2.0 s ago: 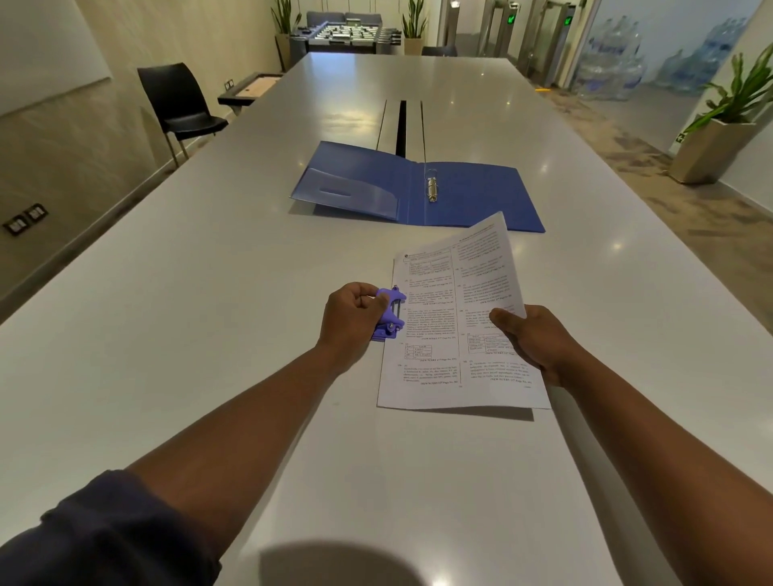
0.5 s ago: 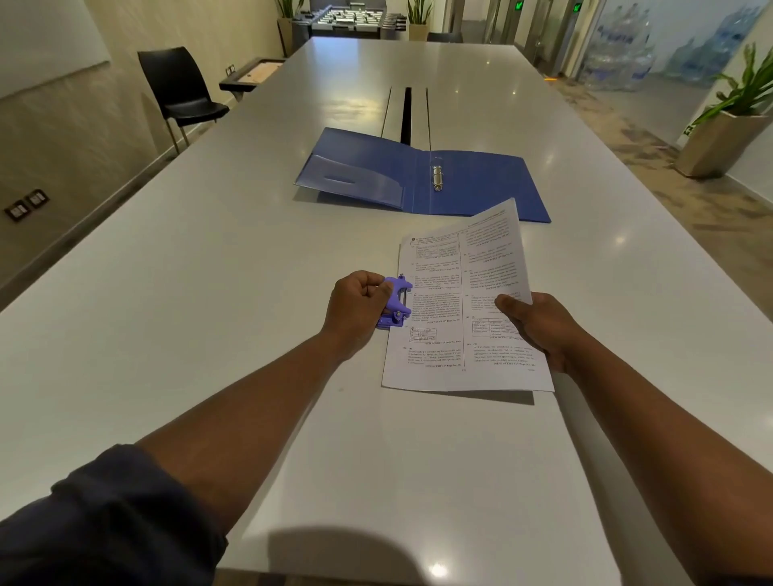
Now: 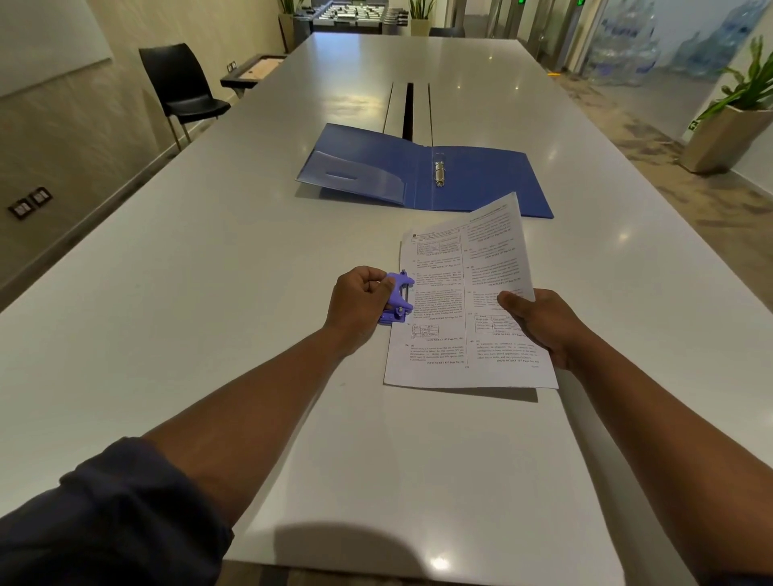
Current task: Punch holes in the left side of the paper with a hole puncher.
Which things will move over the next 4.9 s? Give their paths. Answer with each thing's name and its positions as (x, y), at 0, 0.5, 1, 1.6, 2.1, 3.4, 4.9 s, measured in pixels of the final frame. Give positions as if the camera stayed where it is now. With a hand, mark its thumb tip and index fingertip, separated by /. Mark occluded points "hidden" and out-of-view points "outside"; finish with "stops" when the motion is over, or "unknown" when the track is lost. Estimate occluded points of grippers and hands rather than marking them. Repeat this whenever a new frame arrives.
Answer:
stack of printed paper sheets: (467, 302) (464, 305) (465, 306) (463, 303) (468, 301) (612, 333) (641, 354)
left hand: (390, 279)/(385, 283) (395, 283)/(387, 285) (394, 289)/(366, 297) (395, 283)/(374, 305) (392, 280)/(371, 306) (605, 326)/(603, 315) (676, 334)/(664, 333)
right hand: (502, 295)/(495, 297) (501, 297)/(494, 300) (502, 297)/(494, 301) (504, 298)/(495, 305) (513, 299)/(506, 304) (735, 335)/(717, 330) outside

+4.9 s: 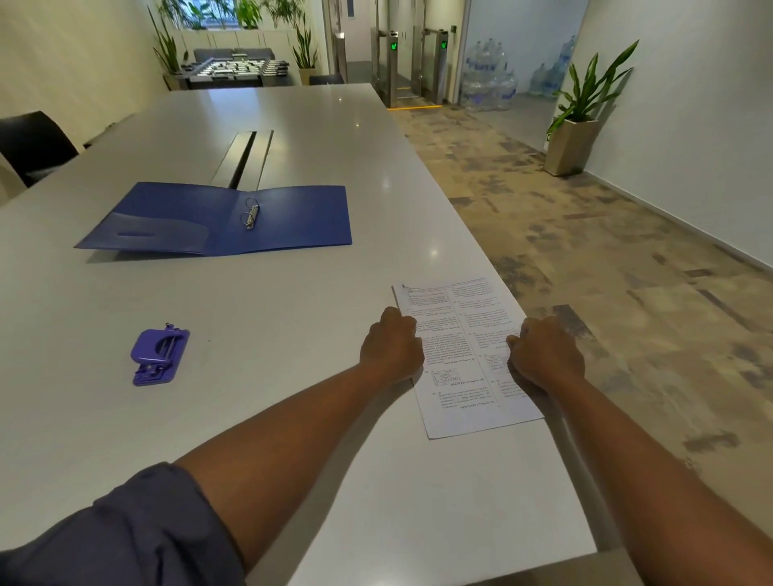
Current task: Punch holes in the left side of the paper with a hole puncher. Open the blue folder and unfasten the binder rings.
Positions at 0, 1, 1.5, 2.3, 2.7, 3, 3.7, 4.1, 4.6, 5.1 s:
purple hole puncher: (159, 354) (159, 354) (159, 354) (110, 357) outside outside outside outside outside outside
stack of printed paper sheets: (466, 352) (470, 349) (486, 328) stops
left hand: (418, 336)/(412, 337) (388, 335)/(403, 332) (215, 329)/(226, 320) (85, 349)/(73, 361) outside outside outside outside (35, 331)/(39, 313) (153, 279)/(158, 261)
right hand: (512, 338)/(525, 341) (488, 326)/(482, 308) (298, 342)/(296, 328) (108, 382)/(127, 324) outside outside outside outside (106, 326)/(129, 297) (235, 299)/(245, 290)

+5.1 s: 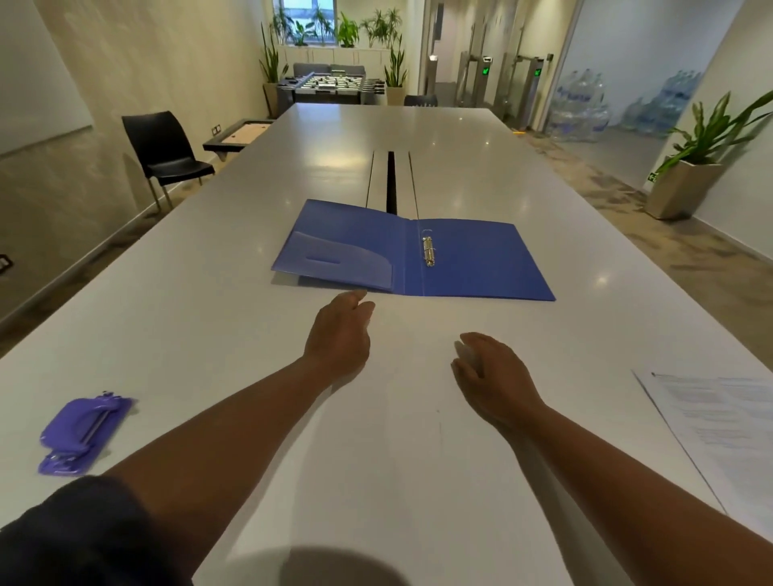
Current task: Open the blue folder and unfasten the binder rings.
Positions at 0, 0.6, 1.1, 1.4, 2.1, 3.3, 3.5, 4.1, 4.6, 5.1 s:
blue ring binder folder: (412, 255) (414, 255) (418, 294) (427, 353) (419, 438) (411, 451) (412, 451) (412, 453) (412, 453) (408, 437)
left hand: (364, 320)/(366, 299) (390, 287)/(387, 286) (383, 341)/(386, 344) (381, 415)/(388, 409) (442, 473)/(433, 461) (440, 459)/(427, 456) (440, 456)/(426, 462) (436, 458)/(433, 434) (458, 490)/(441, 428) (476, 493)/(444, 375)
right hand: (461, 360)/(461, 346) (454, 313)/(456, 302) (466, 331)/(485, 345) (444, 362)/(455, 358) (445, 460)/(446, 464) (454, 460)/(481, 493) (454, 461)/(480, 492) (459, 462)/(477, 489) (474, 471)/(459, 460) (542, 464)/(528, 451)

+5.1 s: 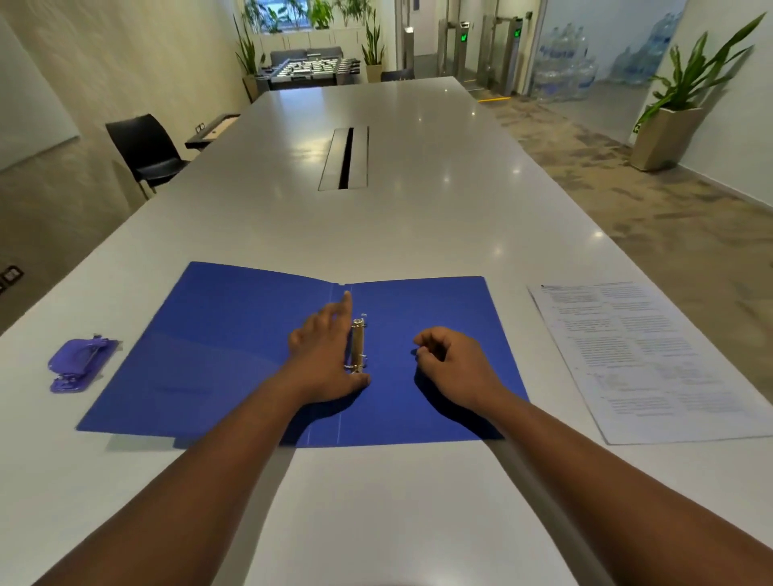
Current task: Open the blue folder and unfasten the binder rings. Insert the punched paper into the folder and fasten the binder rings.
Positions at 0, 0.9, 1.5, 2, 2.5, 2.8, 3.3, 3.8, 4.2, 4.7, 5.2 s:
stack of printed paper sheets: (634, 355) (628, 363) (625, 362) (628, 363) (635, 361) (631, 363) (634, 313) (649, 254) (635, 262) (491, 281) (421, 311)
left hand: (374, 376)/(348, 292) (566, 322)/(565, 317) (597, 318)/(559, 298) (575, 304)/(569, 296) (608, 302)/(565, 292) (581, 317)/(585, 311) (593, 267)/(605, 263) (582, 233)/(596, 223) (564, 262)/(575, 255) (431, 273)/(435, 266) (363, 334)/(361, 329)
right hand: (423, 350)/(416, 343) (642, 356)/(645, 363) (638, 355)/(639, 353) (636, 355)/(638, 347) (636, 354)/(637, 347) (637, 355)/(639, 347) (669, 309)/(710, 288) (710, 277)/(711, 255) (694, 290)/(686, 275) (551, 276)/(540, 279) (468, 293)/(457, 297)

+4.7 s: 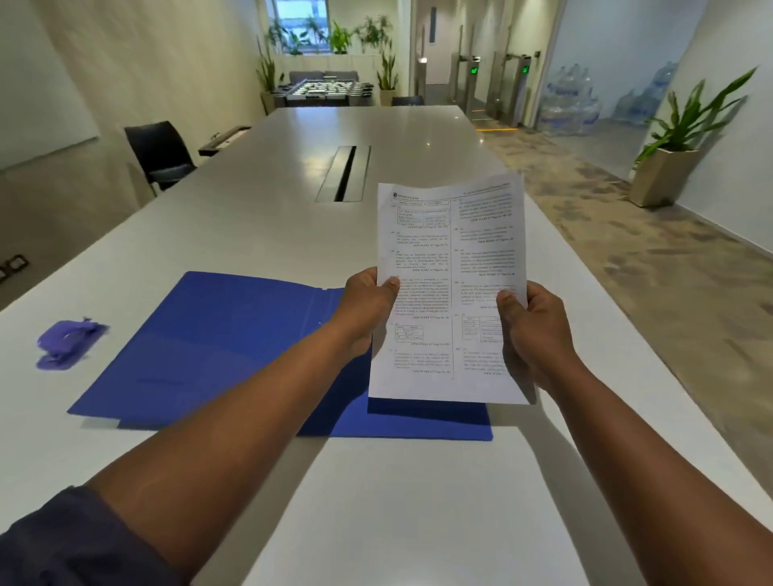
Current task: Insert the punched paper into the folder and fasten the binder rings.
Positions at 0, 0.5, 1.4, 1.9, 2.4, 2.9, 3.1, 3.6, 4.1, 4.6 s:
stack of printed paper sheets: (452, 290) (382, 314) (382, 321) (387, 324) (391, 323) (388, 346) (391, 352) (385, 338) stops
left hand: (397, 279)/(403, 274) (332, 333)/(332, 329) (333, 349)/(331, 340) (332, 308)/(338, 303) (341, 310)/(327, 302) (323, 299)/(330, 310) (322, 315)/(324, 312) (323, 362)/(312, 362) (324, 352)/(313, 356) (321, 353)/(320, 356)
right hand: (505, 288)/(494, 290) (431, 300)/(420, 303) (433, 301)/(428, 306) (435, 306)/(427, 313) (439, 307)/(432, 312) (432, 335)/(435, 331) (430, 341)/(435, 325) (357, 348)/(359, 342) (340, 344)/(343, 359) (343, 353)/(343, 361)

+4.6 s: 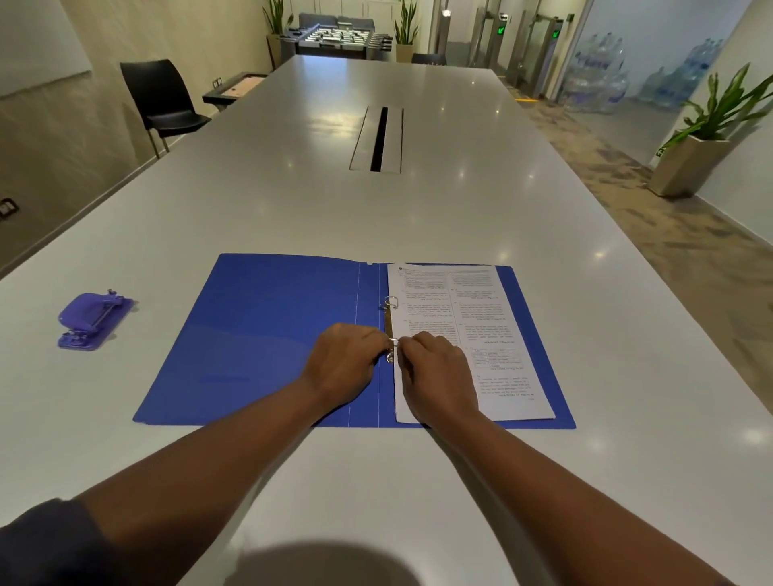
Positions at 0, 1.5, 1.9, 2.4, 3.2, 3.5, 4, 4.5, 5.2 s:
stack of printed paper sheets: (459, 338) (459, 338) (441, 297) (437, 297) (415, 290) (408, 296) (398, 300) stops
blue ring binder folder: (368, 338) (367, 315) stops
left hand: (380, 351)/(379, 355) (406, 319)/(394, 298) (405, 319)/(394, 298) (407, 319)/(395, 299) (341, 263)/(347, 267) (326, 261)/(326, 272) (303, 262)/(297, 277) (304, 253)/(275, 226) (303, 259)/(313, 250)
right hand: (406, 353)/(406, 362) (487, 339)/(528, 334) (486, 339)/(516, 336) (514, 299)/(518, 291) (388, 316)/(384, 314) (478, 321)/(500, 317) (513, 333)/(523, 327) (527, 301)/(515, 300) (505, 280)/(501, 284)

